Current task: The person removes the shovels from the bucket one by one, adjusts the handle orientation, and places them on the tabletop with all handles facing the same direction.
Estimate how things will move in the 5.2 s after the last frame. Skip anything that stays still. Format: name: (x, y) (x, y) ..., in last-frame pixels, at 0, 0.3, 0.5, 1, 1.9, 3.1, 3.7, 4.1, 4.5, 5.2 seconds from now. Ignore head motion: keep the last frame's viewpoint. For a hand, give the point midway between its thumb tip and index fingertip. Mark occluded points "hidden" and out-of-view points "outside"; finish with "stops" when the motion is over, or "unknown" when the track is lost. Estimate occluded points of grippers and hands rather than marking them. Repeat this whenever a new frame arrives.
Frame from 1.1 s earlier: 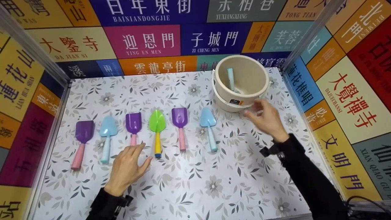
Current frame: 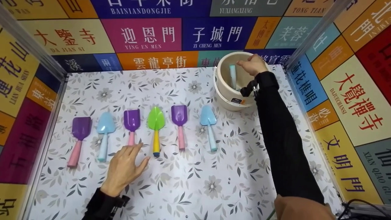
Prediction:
light blue toy shovel: (233, 82) (233, 82) (233, 82) (233, 78) (236, 77) (258, 76) (274, 87) (276, 94) (241, 107) (206, 124)
left hand: (150, 148) (150, 148) (150, 148) (149, 148) (148, 149) (152, 147) (152, 148) (155, 144) (169, 135) (190, 132)
right hand: (247, 58) (243, 63) (239, 65) (234, 69) (240, 76) (267, 68) (286, 83) (289, 91) (257, 103) (221, 117)

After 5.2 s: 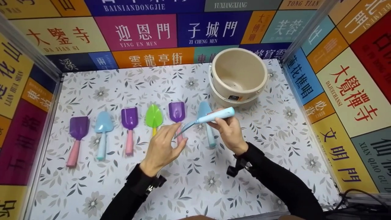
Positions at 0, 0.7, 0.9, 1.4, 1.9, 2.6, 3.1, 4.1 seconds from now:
light blue toy shovel: (203, 120) (201, 122) (201, 122) (192, 126) (191, 133) (192, 137) (194, 136) (237, 120)
left hand: (187, 128) (186, 126) (185, 126) (176, 126) (181, 133) (183, 136) (185, 135) (151, 137)
right hand: (218, 112) (215, 116) (214, 117) (220, 118) (206, 130) (203, 131) (205, 130) (247, 125)

